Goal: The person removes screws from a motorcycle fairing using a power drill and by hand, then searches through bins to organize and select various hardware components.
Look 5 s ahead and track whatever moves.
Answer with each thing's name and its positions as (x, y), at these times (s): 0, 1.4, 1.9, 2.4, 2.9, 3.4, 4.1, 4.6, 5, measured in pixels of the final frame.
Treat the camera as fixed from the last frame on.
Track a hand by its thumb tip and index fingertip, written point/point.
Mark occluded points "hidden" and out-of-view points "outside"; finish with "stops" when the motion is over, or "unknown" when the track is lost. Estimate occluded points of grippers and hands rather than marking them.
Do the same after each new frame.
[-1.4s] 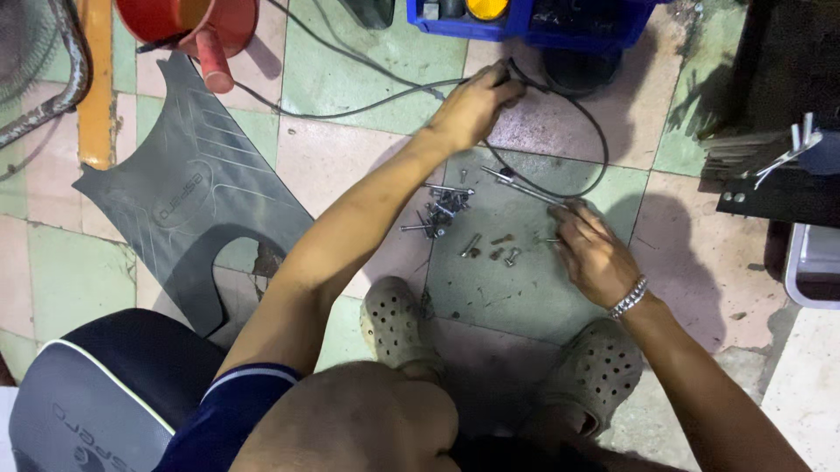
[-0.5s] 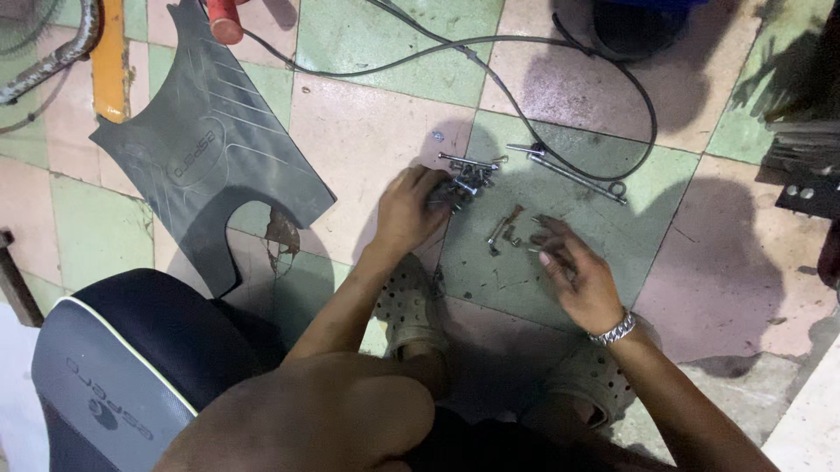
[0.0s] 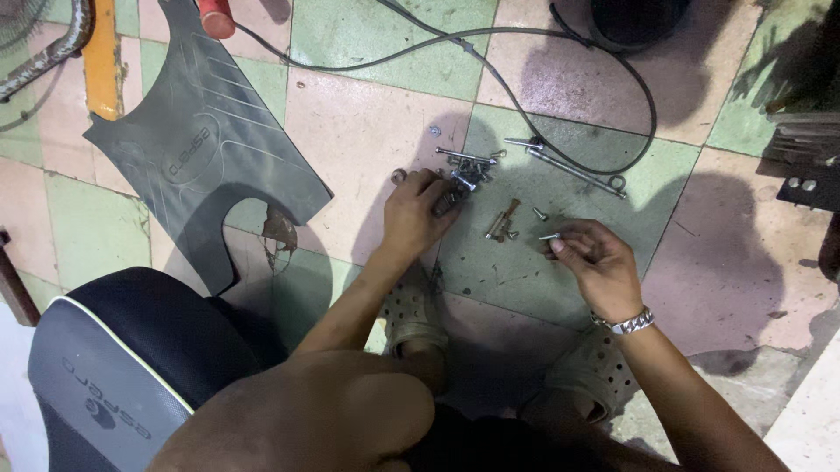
small silver bolt: (549, 237) (566, 231) (746, 94) outside outside outside outside (799, 44) (807, 76)
pile of assorted screws and bolts: (465, 177) (465, 183) (466, 202) stops
left hand: (454, 210)/(449, 185) (463, 216)/(466, 190) (545, 113)/(568, 73) outside unknown
right hand: (556, 246)/(557, 230) (568, 242)/(571, 215) (734, 122)/(756, 76) outside outside outside outside outside outside/(799, 14)

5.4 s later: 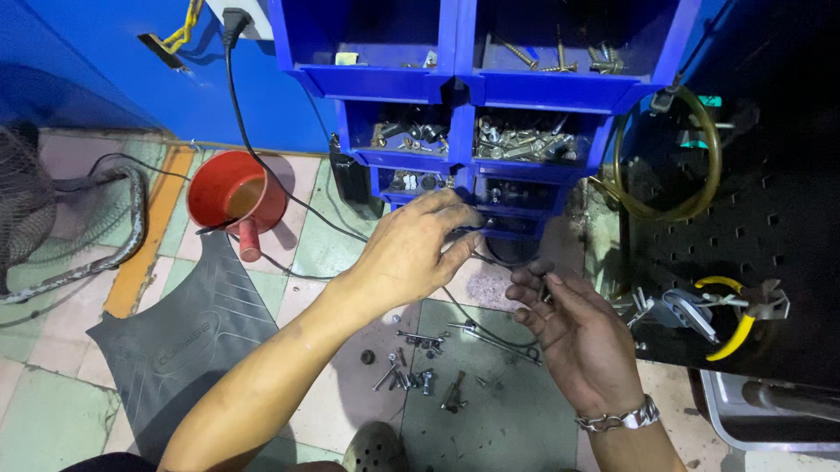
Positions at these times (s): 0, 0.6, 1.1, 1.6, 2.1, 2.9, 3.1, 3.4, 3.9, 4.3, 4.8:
small silver bolt: (545, 292) hidden hidden hidden hidden hidden hidden hidden hidden (514, 405) (562, 420)
pile of assorted screws and bolts: (412, 366) (412, 366) (412, 366) (412, 366) (412, 366) (453, 377) (442, 370) stops
handful of mixed bolts: hidden hidden hidden hidden (574, 143) (460, 379) hidden hidden hidden hidden hidden
left hand: (478, 238)/(477, 220) (568, 142)/(565, 139) (569, 128)/(563, 122) (576, 71)/(565, 58) (567, 143)/(556, 132) (452, 358)/(452, 343) (422, 339)/(423, 330) (421, 373)/(424, 359) (416, 395)/(412, 377) (406, 378)/(403, 370) (408, 397)/(407, 385)
right hand: (556, 277)/(534, 273) (573, 179)/(569, 186) (569, 178)/(568, 180) (573, 179)/(558, 182) (557, 247)/(547, 250) (583, 448)/(599, 444) (549, 437)/(563, 431) (490, 418)/(499, 402) (490, 402)/(491, 390) (538, 379)/(498, 383) (584, 397)/(549, 402)

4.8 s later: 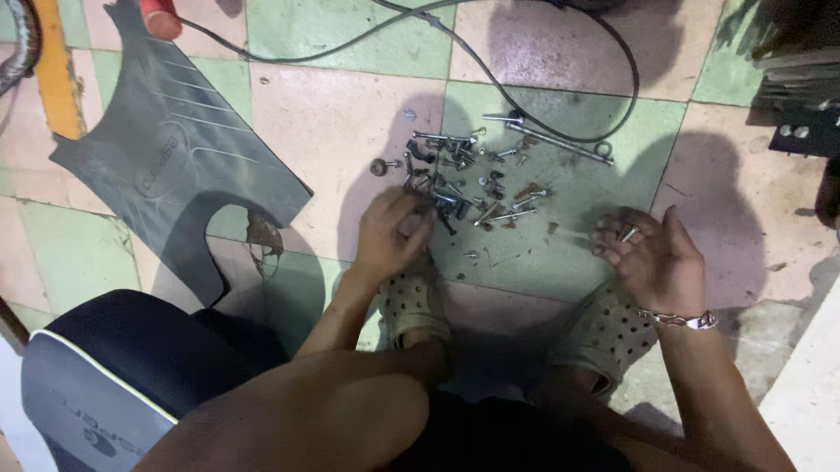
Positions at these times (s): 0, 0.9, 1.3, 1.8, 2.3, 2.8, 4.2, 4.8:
small silver bolt: (629, 235) hidden hidden hidden (534, 257) (558, 231) (716, 68) (782, 39)
left hand: (430, 218)/(429, 203) (468, 260)/(457, 243) (456, 249)/(444, 212) (423, 250)/(419, 227) (404, 202)/(398, 182) (396, 188)/(393, 170) outside outside
right hand: (671, 208)/(614, 214) (566, 225)/(569, 224) (528, 251)/(531, 245) (526, 251)/(516, 256) (535, 240)/(511, 245) (572, 206)/(534, 208) (772, 14)/(684, 15) outside

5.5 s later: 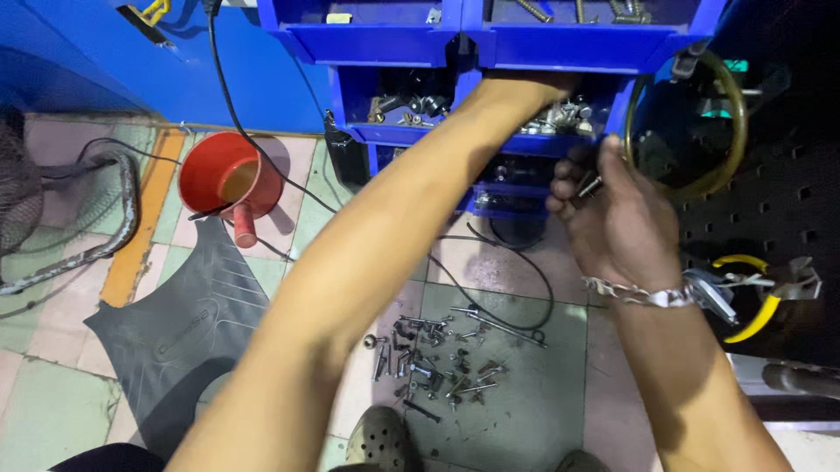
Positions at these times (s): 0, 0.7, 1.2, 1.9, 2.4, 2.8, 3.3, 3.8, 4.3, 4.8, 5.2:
handful of mixed bolts: hidden hidden hidden (582, 102) (486, 304) (464, 369) (456, 366) hidden hidden hidden hidden
left hand: (584, 56)/(577, 52) (593, 74)/(584, 72) (592, 34)/(577, 34) (602, 65)/(592, 72) (504, 313)/(498, 299) (451, 362)/(459, 343) (421, 385)/(423, 367) (415, 394)/(414, 378) (413, 383)/(416, 356) (340, 385)/(324, 360) (368, 386)/(368, 362)
right hand: (614, 141)/(584, 153) (601, 131)/(584, 137) (600, 138)/(587, 142) (603, 137)/(583, 142) (515, 293)/(503, 290) (494, 362)/(486, 361) (488, 390)/(492, 372) (490, 407)/(495, 395) (501, 386)/(504, 365) (495, 404)/(502, 381) (502, 393)/(508, 384)

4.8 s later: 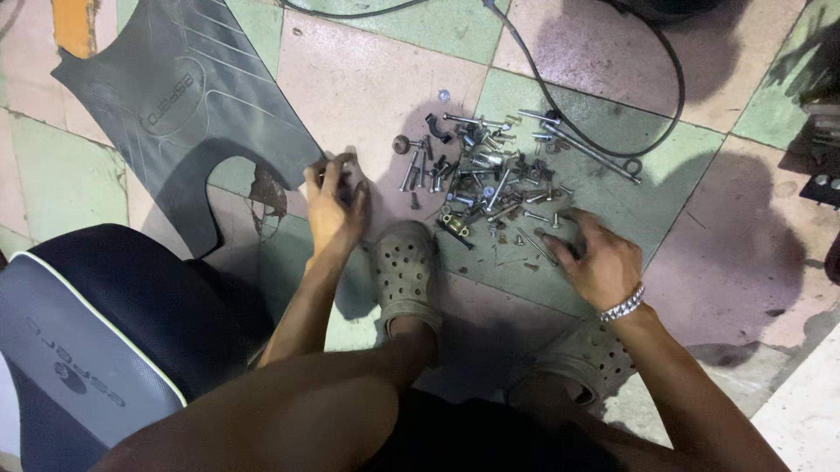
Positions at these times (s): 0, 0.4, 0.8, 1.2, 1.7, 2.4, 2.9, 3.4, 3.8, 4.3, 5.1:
small silver bolt: hidden hidden hidden hidden (581, 254) (568, 258) (560, 259) (557, 258) (557, 259) (557, 262) (563, 258)
left hand: (363, 189)/(341, 158) (397, 197)/(398, 168) (388, 222)/(389, 197) (437, 225)/(446, 199) (440, 260)/(452, 234) (406, 222)/(405, 203) (428, 213)/(431, 189) (429, 204)/(426, 186) (437, 201)/(435, 177) (443, 187)/(444, 147) (454, 187)/(459, 151)
right hand: (550, 238)/(567, 214) (563, 229)/(573, 219) (550, 239)/(552, 225) (589, 231)/(565, 234) (607, 224)/(552, 226) (592, 224)/(539, 231) (585, 225)/(534, 231) (580, 224)/(530, 232) (581, 226)/(531, 232) (580, 229)/(532, 234) (590, 226)/(538, 229)

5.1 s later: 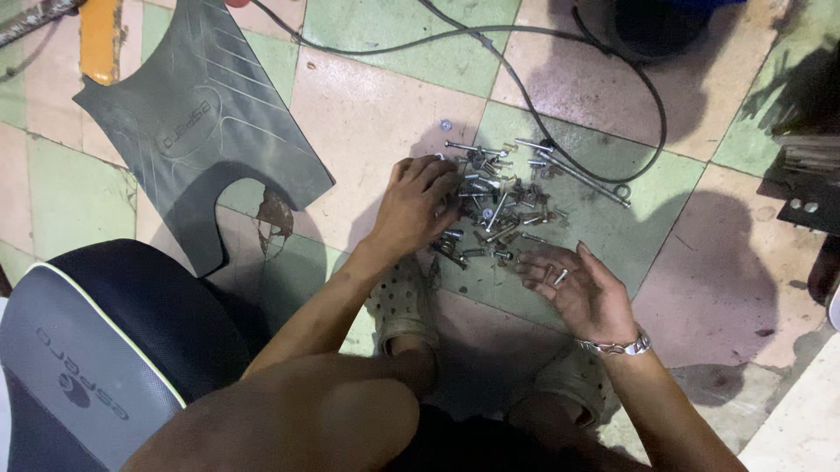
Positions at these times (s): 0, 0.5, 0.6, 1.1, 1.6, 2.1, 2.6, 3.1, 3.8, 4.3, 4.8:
small silver bolt: (560, 277) (567, 273) (566, 268) (582, 231) (606, 224) (760, 166) (772, 175) (763, 185) (750, 198) outside outside
pile of assorted screws and bolts: (491, 203) (494, 211) (491, 213) (507, 226) stops
left hand: (456, 208)/(461, 175) (499, 174)/(493, 145) (514, 160)/(504, 132) (540, 212)/(550, 150) (520, 162)/(527, 148) (672, 107)/(679, 85) outside (726, 65)/(745, 27) (676, 106)/(679, 79) outside unknown
right hand: (585, 246)/(536, 249) (592, 241)/(542, 243) (594, 234)/(542, 236) (648, 189)/(559, 186) (693, 183)/(591, 177) (804, 120)/(764, 113) (807, 130)/(766, 100) (777, 142)/(734, 149) (768, 151)/(720, 163) outside outside/(835, 104)

